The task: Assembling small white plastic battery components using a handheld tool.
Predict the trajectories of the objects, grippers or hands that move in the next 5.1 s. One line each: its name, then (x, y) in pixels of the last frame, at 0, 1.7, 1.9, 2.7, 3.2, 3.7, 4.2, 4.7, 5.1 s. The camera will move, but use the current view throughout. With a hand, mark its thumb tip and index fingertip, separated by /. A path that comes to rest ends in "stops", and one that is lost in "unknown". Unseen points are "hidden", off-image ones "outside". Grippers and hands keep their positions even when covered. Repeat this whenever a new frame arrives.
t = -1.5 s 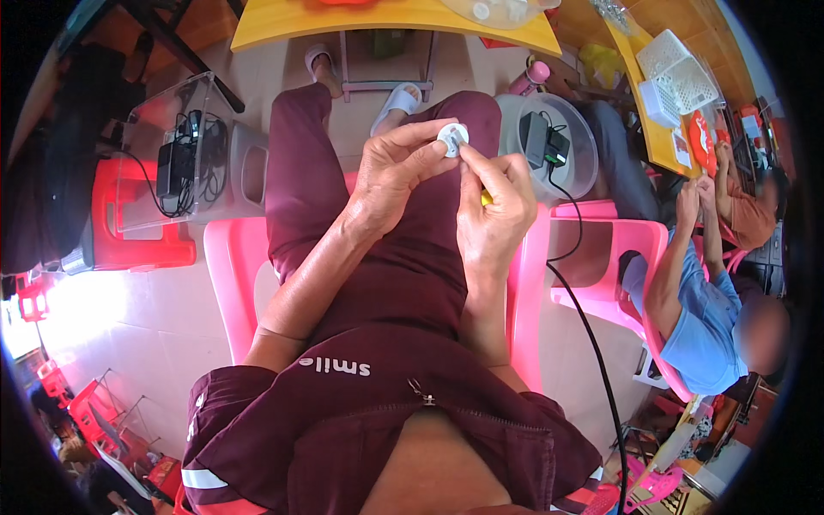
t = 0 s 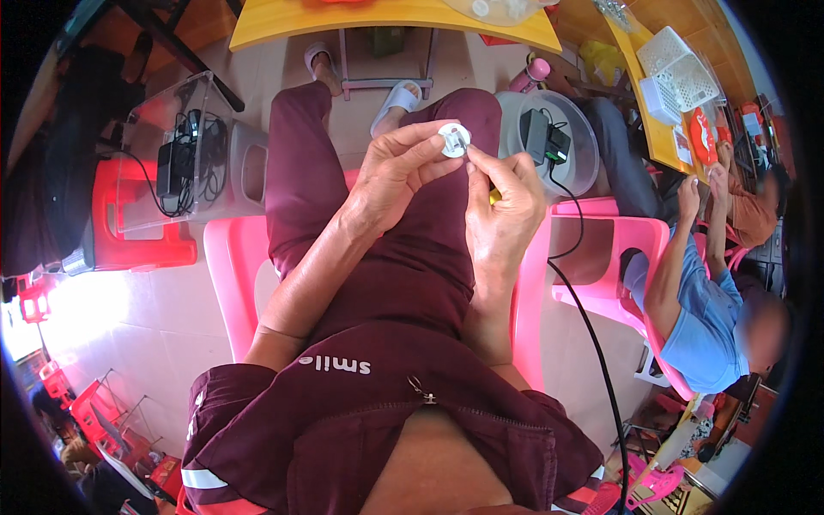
white round plastic battery holder: (453, 140) (460, 146) (460, 147) (465, 149) (452, 139) (461, 152) (458, 151) outside hidden
yellow-handled metal tool: (491, 189) (498, 194) (495, 193) (495, 191) (498, 151) (422, 156) (375, 162) (387, 195) hidden
left hand: (435, 136)/(453, 125) (442, 143)/(459, 130) (443, 145)/(459, 131) (455, 153)/(466, 136) (422, 127)/(456, 129) (426, 128)/(468, 132) (429, 134)/(464, 139) outside (469, 128)/(469, 130)
right hand: (474, 166)/(474, 148) (479, 167)/(480, 155) (475, 168)/(477, 157) (477, 167)/(478, 158) (491, 150)/(495, 137) (419, 163)/(415, 159) (391, 187)/(387, 185) (373, 180)/(366, 176) (370, 165)/(371, 155)

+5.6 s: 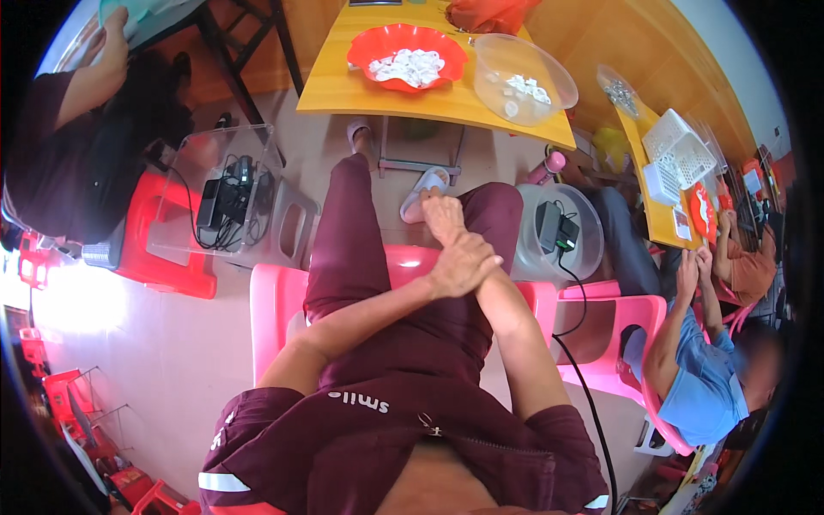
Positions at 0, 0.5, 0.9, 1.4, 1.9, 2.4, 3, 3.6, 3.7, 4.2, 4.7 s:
yellow-handled metal tool: hidden hidden hidden hidden hidden (434, 212) (498, 240) (510, 246) stops
white round plastic battery holder: hidden hidden hidden hidden hidden (413, 73) (463, 178) (489, 199) (492, 199) stops
left hand: (494, 265)/(490, 259) (475, 255)/(482, 241) (498, 316)/(517, 301) (375, 52)/(379, 46) (375, 63)/(376, 58) (401, 68)/(413, 61) (442, 170)/(467, 155) (478, 200)/(493, 180) (480, 201)/(494, 181) stops
right hand: (429, 202)/(429, 194) (447, 211)/(447, 210) (445, 213)/(446, 214) (438, 221)/(438, 223) (435, 220)/(436, 225) (435, 219)/(437, 213) (506, 212)/(507, 188) (500, 227)/(505, 203) stops

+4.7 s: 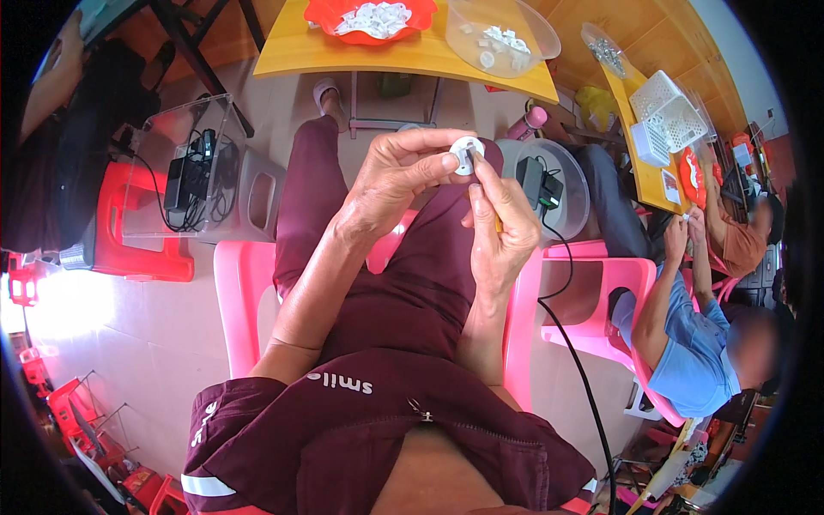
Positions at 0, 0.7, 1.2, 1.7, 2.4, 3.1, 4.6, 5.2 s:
yellow-handled metal tool: (492, 207) (484, 191) (483, 190) (468, 188) (482, 215) (474, 211) stops
left hand: (454, 157)/(468, 135) (457, 163)/(467, 140) (457, 165)/(466, 141) (453, 159)/(461, 137) (452, 164)/(462, 138) (448, 161)/(458, 136) (450, 170)/(459, 145) (444, 174)/(456, 150)
right hand: (475, 187)/(478, 159) (474, 187)/(477, 158) (473, 187)/(477, 158) (469, 192)/(468, 162) (467, 192)/(469, 163) (461, 193)/(462, 164) stops

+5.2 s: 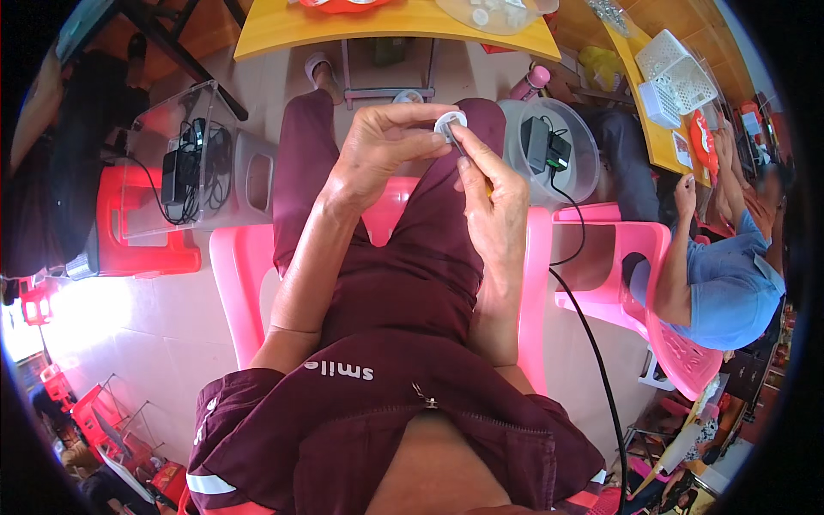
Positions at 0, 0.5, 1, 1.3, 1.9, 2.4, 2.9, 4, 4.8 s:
yellow-handled metal tool: (478, 174) (468, 171) (460, 152) (483, 181) (476, 179) (474, 177) (471, 174) (475, 175) (476, 178)
left hand: (439, 137)/(451, 110) (446, 135)/(453, 110) (437, 127)/(448, 110) (439, 126)/(455, 106) (451, 136)/(454, 106) stops

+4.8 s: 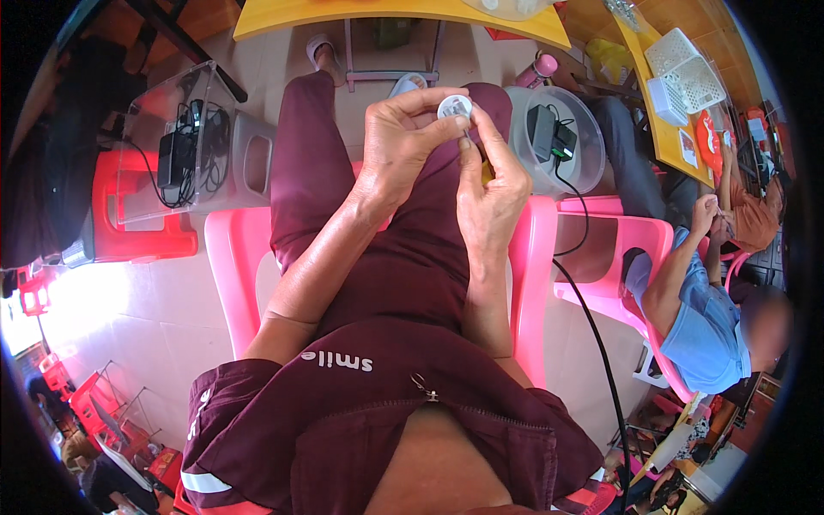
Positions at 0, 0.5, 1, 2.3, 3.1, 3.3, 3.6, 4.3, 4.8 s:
yellow-handled metal tool: (483, 164) (481, 164) (488, 160) (486, 162) (483, 163) (484, 161) (473, 142) (448, 128) (410, 128)
white round plastic battery holder: (455, 111) (454, 112) (457, 114) (461, 117) (456, 125) (459, 125) (456, 123) outside hidden
left hand: (462, 119)/(463, 95) (460, 120)/(462, 98) (453, 115)/(465, 98) (454, 110)/(471, 105) (443, 113)/(462, 112) (447, 115)/(465, 111) (447, 114)/(462, 106) outside outside
right hand: (467, 140)/(477, 106) (465, 137)/(475, 109) (475, 139)/(479, 112) (474, 142)/(478, 116) (475, 150)/(476, 128) (476, 149)/(477, 128) (472, 139)/(475, 121) (446, 129)/(448, 118) (410, 131)/(412, 116)

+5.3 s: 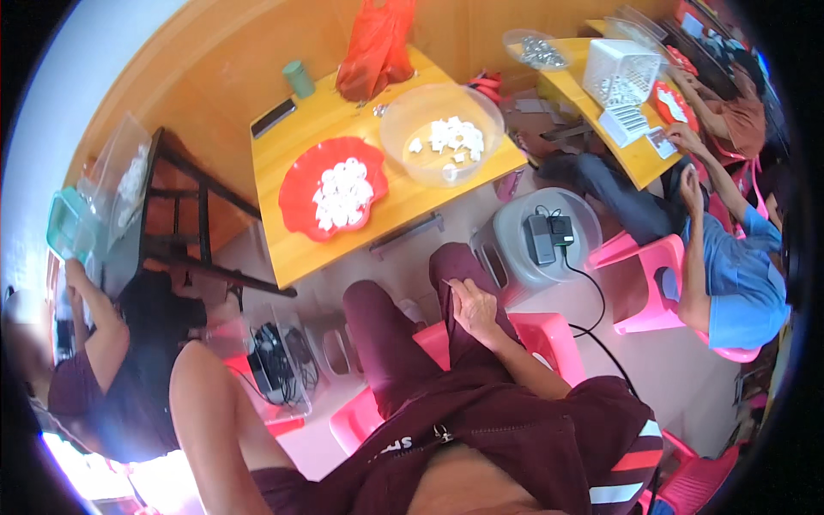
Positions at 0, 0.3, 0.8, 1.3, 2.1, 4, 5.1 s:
yellow-handled metal tool: (455, 288) (454, 288) (450, 285) (450, 288) (451, 284) (447, 283) (448, 263)
left hand: (165, 130)/(180, 95) (128, 144)/(144, 99) (118, 238)/(122, 192) (154, 282)/(153, 240) (207, 328)/(199, 303) (230, 244)/(227, 215) (333, 217)/(330, 203)
right hand: (455, 291)/(454, 283) (456, 291)/(455, 285) (452, 288)/(453, 285) (452, 289)/(452, 284) (451, 286)/(451, 283) (446, 283)/(447, 278) (441, 262)/(438, 259)

